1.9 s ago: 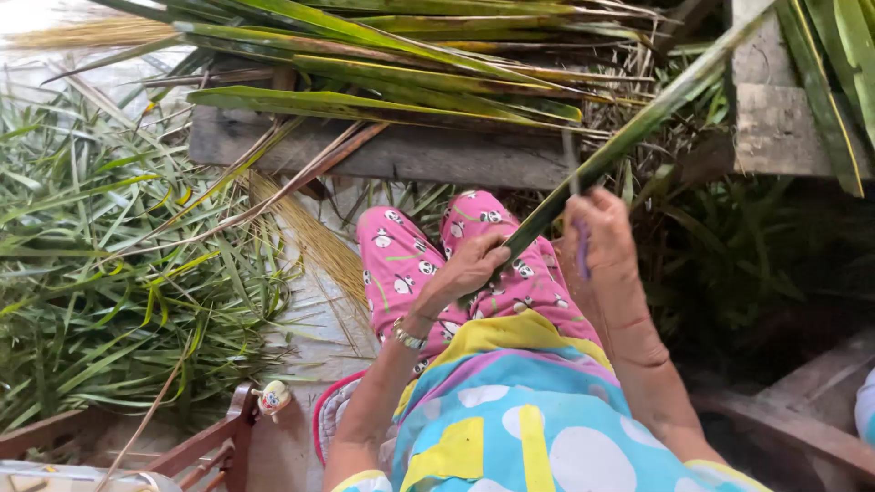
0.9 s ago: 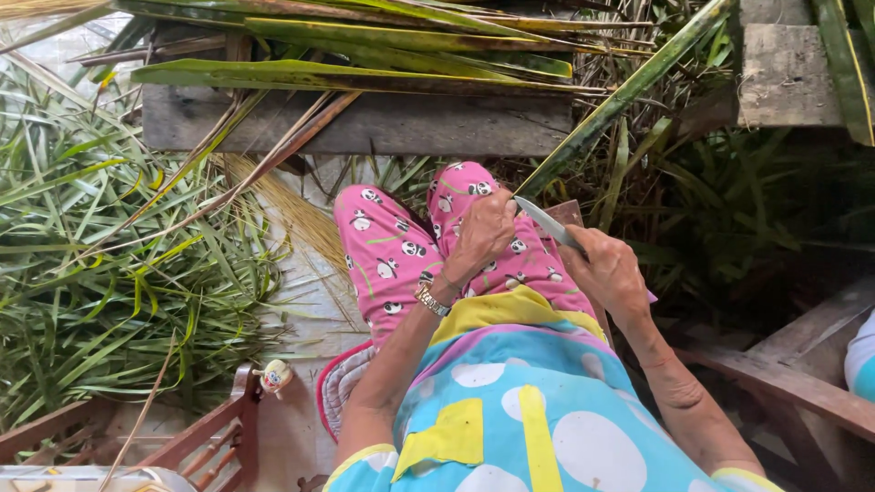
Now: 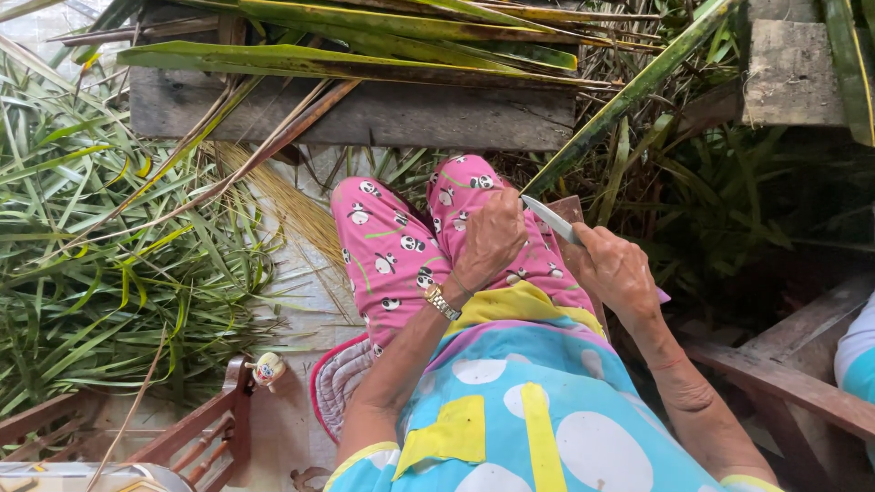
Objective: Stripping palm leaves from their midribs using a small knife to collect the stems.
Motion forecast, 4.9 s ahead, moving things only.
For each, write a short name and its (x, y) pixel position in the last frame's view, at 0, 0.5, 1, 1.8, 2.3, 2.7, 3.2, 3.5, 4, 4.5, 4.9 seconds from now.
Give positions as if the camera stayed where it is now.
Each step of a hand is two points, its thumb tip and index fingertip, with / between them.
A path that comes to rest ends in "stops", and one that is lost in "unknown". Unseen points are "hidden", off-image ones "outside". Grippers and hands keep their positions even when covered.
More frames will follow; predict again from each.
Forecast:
small knife with purple handle: (567, 231) (561, 218) (596, 140) (564, 159) (672, 125) (729, 154) (494, 227) (503, 224) (595, 179) (646, 201) (663, 242)
palm leaf with thin midrib: (626, 97) (608, 87) (606, 99) (534, 167) (455, 203) (311, 79) (459, 54) (461, 59) (555, 85) (625, 92) (616, 86)
green palm leaf blade strip: hidden hidden hidden hidden hidden (321, 94) (462, 151) (478, 169) (583, 136) (646, 162) hidden
left hand: (513, 210)/(514, 212) (515, 212)/(513, 206) (472, 244)/(479, 236) (494, 211)/(495, 197) (423, 222)/(417, 232) (303, 125)/(316, 124) (456, 14)/(471, 36) (462, 51)/(477, 63) (549, 193)/(551, 194) (604, 201)/(616, 211) (570, 186)/(586, 182)
right hand: (577, 250)/(569, 227) (560, 233)/(557, 211) (599, 148)/(604, 125) (569, 171)/(569, 147) (669, 138)/(677, 125) (721, 174)/(719, 153) (466, 236)/(461, 219) (479, 231)/(490, 238) (565, 179)/(569, 181) (636, 213)/(640, 216) (648, 243)/(671, 246)

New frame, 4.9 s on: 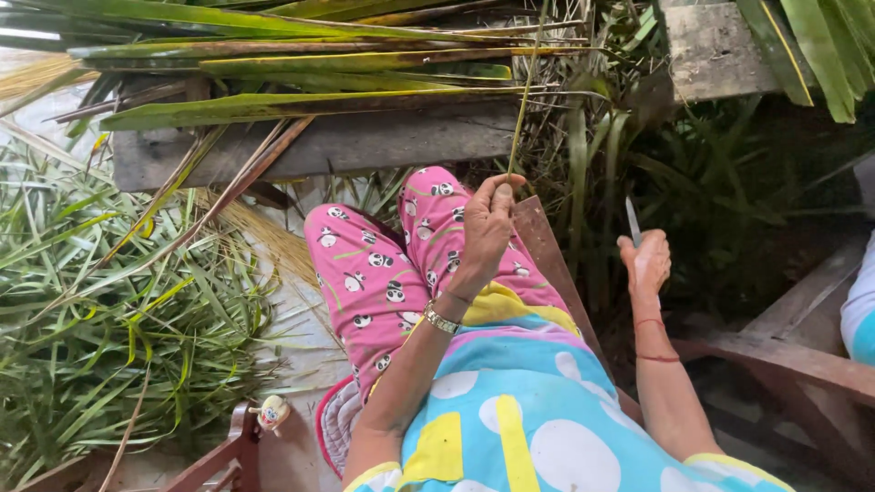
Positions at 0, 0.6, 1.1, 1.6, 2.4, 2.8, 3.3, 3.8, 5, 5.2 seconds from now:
small knife with purple handle: (636, 235) (525, 204) (513, 233) (501, 236) (488, 238) (487, 238) (507, 235) (504, 213) (487, 216) (491, 214)
palm leaf with thin midrib: (528, 89) (550, 112) (569, 131) (550, 138) (534, 137) (532, 137) (532, 152) (533, 143) (511, 170) (502, 189)
left hand: (507, 186)/(521, 180) (506, 227)/(516, 227) (500, 238)/(509, 243) (490, 235)/(502, 234) (481, 244)/(489, 236) (479, 245)/(487, 239) (488, 265)/(493, 271) (492, 225)/(495, 225) (462, 260)/(463, 264) (446, 290)/(451, 294)
right hand: (620, 238)/(645, 238) (523, 213)/(519, 196) (512, 242)/(509, 225) (502, 242)/(496, 230) (489, 246)/(485, 232) (488, 247)/(485, 236) (505, 227)/(502, 222) (501, 220)/(496, 216) (483, 222)/(484, 215) (492, 218)/(490, 214)

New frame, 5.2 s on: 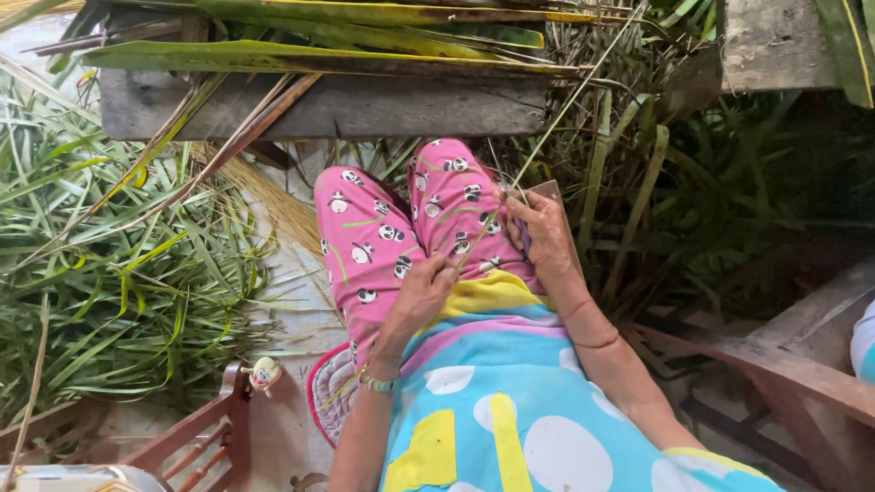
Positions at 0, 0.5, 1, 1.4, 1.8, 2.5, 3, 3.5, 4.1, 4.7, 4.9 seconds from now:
small knife with purple handle: (507, 195) (505, 195) (516, 193) (509, 193) (522, 194) (590, 207) (647, 222) (655, 191) (649, 193) (630, 192) (736, 152)
palm leaf with thin midrib: (522, 171) (514, 184) (472, 235) (469, 235) (427, 276) (342, 293) (412, 211) (498, 183) (505, 211) (536, 209) (573, 195)
left hand: (453, 273)/(458, 277) (489, 219)/(493, 224) (428, 289)/(436, 295) (486, 224)/(488, 226) (436, 276)/(441, 282) (350, 287)/(357, 286) (421, 208)/(426, 207) (508, 173)/(518, 168) (534, 182)/(539, 176) (544, 212)/(545, 211) (499, 243)/(496, 249)
right hand: (507, 200)/(506, 196) (505, 203)/(505, 199) (514, 196)/(515, 193) (507, 201)/(509, 194) (520, 193)/(519, 190) (596, 185)/(586, 183) (610, 224)/(656, 194) (631, 191)/(671, 160) (635, 193)/(655, 170) (623, 166)/(618, 150) (753, 108)/(759, 100)

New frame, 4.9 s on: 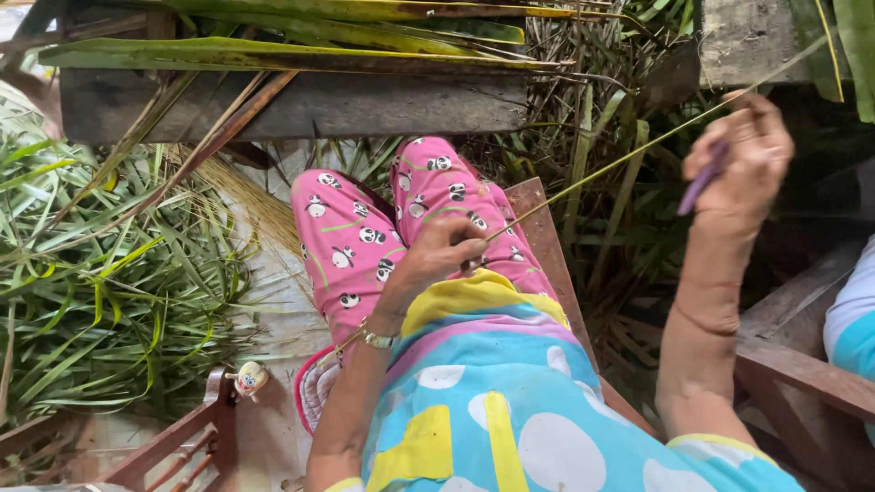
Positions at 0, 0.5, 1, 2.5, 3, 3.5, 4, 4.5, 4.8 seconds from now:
small knife with purple handle: (719, 150) (598, 199) (632, 185) (508, 212) (512, 209) (546, 196) (530, 204) (556, 175) (546, 184)
palm leaf with thin midrib: (561, 195) (598, 163) (597, 155) (556, 146) (560, 135) (570, 138) (555, 133) (534, 167) (517, 178)
left hand: (487, 245)/(484, 251) (513, 221)/(513, 229) (486, 229)/(489, 239) (497, 214)/(510, 215) (501, 220)/(510, 220) (491, 233)/(493, 238) (504, 201)/(506, 204) (451, 252)/(450, 255) (460, 226)/(464, 225)
right hand: (735, 107)/(741, 98) (584, 177)/(580, 165) (630, 158)/(633, 137) (507, 220)/(508, 202) (512, 208)/(511, 193) (545, 170)/(539, 161) (526, 178)/(521, 166) (557, 145)/(548, 138) (548, 155)/(541, 146)

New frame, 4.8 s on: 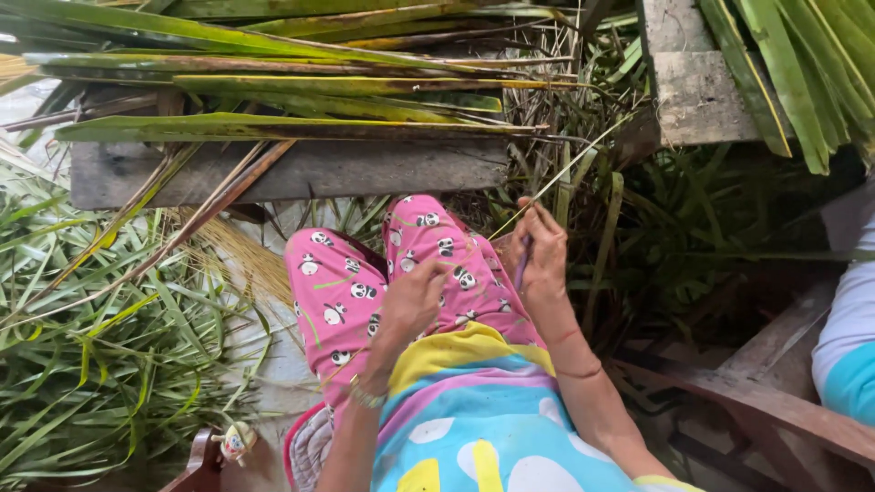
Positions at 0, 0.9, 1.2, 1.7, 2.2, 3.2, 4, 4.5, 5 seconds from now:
small knife with purple handle: (528, 235) (542, 233) (549, 237) (571, 239) (621, 227) (531, 245) (573, 242) (493, 258) (544, 256)
palm leaf with thin midrib: (499, 231) (461, 272) (466, 282) (396, 320) (332, 316) (509, 246) (532, 205) (562, 195) (568, 203)
left hand: (447, 278)/(451, 276) (453, 292)/(455, 291) (483, 305)/(489, 305) (408, 324)/(411, 325) (337, 317)/(340, 320) (502, 258)/(503, 257) (450, 274)/(458, 272) (481, 266)/(486, 268) (481, 286)/(484, 288)
right hand: (528, 209)/(521, 201) (544, 209)/(536, 201) (549, 214)/(542, 204) (577, 210)/(569, 201) (626, 200)/(623, 193) (529, 252)/(521, 230) (568, 212)/(560, 197) (492, 268)/(490, 253) (537, 234)/(532, 227)

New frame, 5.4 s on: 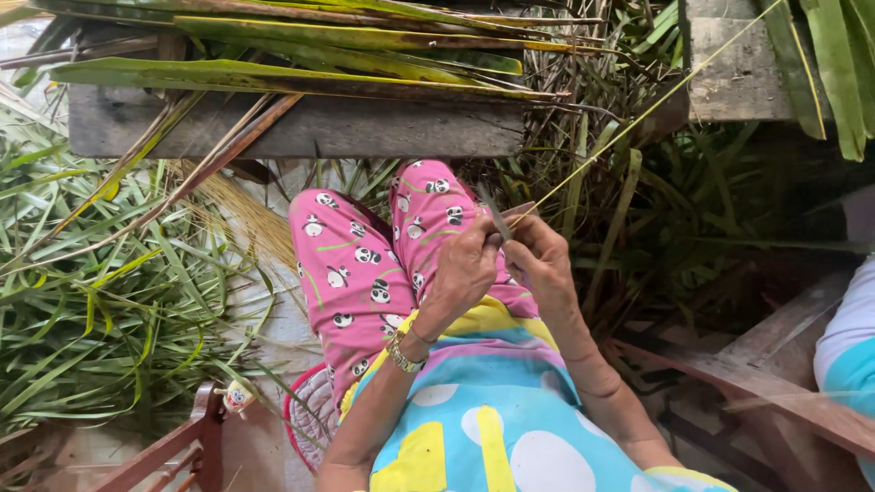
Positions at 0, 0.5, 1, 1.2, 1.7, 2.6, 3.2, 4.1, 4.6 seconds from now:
small knife with purple handle: (505, 232) (556, 226) (599, 201) (499, 231) (563, 219) (633, 181) (518, 219) (595, 194) (554, 206)
palm leaf with thin midrib: (574, 174) (577, 177) (592, 173) (581, 173) (569, 190) (549, 209) (544, 196) (546, 203) (513, 223)
left hand: (497, 235)/(501, 238) (492, 249)/(496, 257) (465, 264)/(469, 263) (486, 248)/(489, 248) (483, 267)/(486, 268) (428, 290)/(430, 294) (481, 258)/(483, 261) (415, 303)/(418, 303) (455, 273)/(458, 279)
right hand: (503, 246)/(501, 227) (547, 208)/(543, 198) (598, 167)/(588, 161) (502, 248)/(496, 228) (555, 205)/(550, 196) (634, 147)/(625, 145) (515, 233)/(514, 223) (593, 166)/(583, 167) (546, 195)/(538, 190)

